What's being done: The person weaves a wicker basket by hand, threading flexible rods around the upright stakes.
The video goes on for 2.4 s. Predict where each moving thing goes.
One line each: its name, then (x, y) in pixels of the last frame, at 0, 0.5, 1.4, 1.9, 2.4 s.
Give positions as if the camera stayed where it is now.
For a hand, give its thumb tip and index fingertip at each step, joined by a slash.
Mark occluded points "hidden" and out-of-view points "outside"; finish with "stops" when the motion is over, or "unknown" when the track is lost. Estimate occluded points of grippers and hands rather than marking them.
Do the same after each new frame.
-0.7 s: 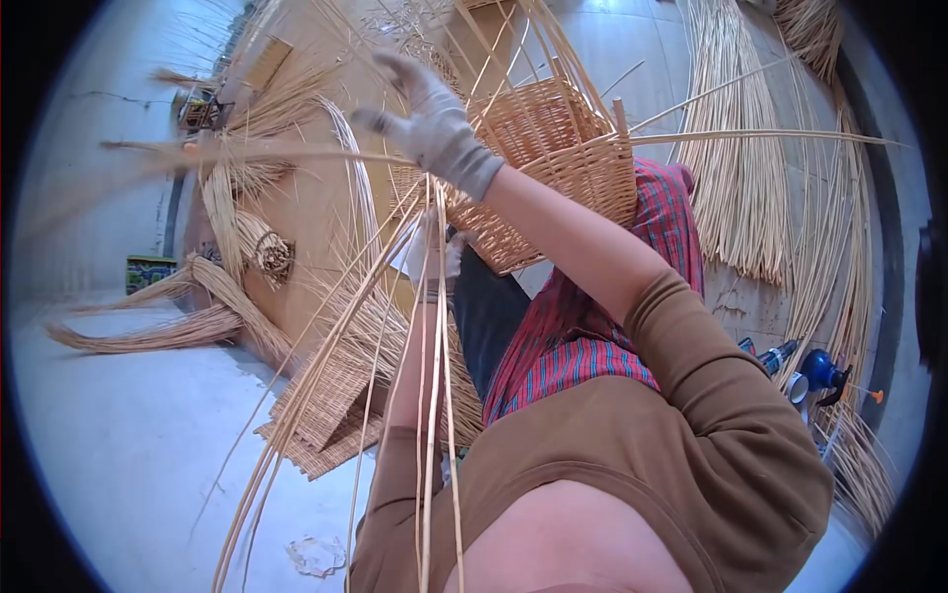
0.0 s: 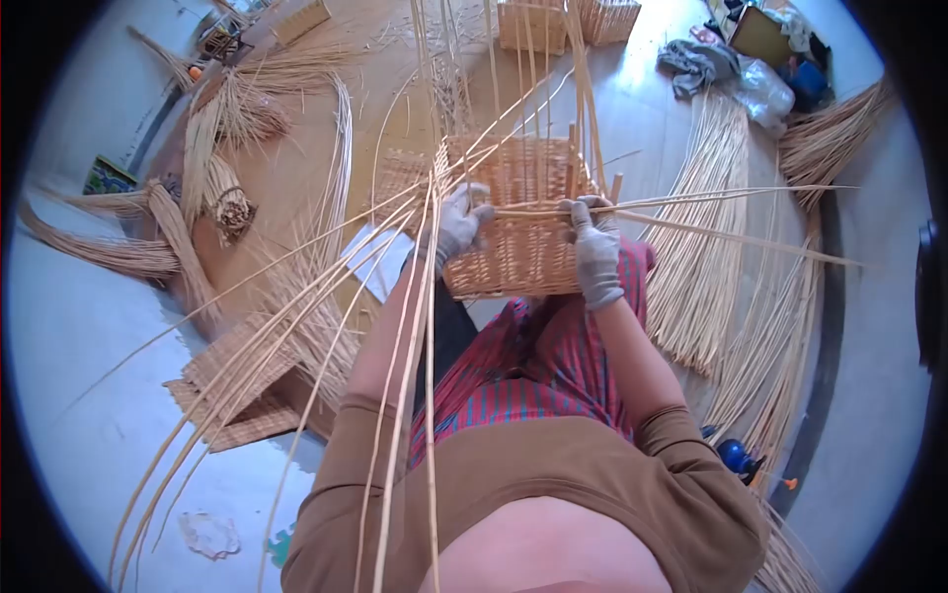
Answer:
left hand: (493, 205)/(491, 201) (485, 200)/(478, 194) (543, 208)/(535, 209) (389, 297)/(389, 271) (383, 270)/(393, 243)
right hand: (575, 201)/(576, 200) (598, 213)/(603, 196) (615, 240)/(606, 239) (400, 387)/(382, 370) (572, 170)/(553, 177)

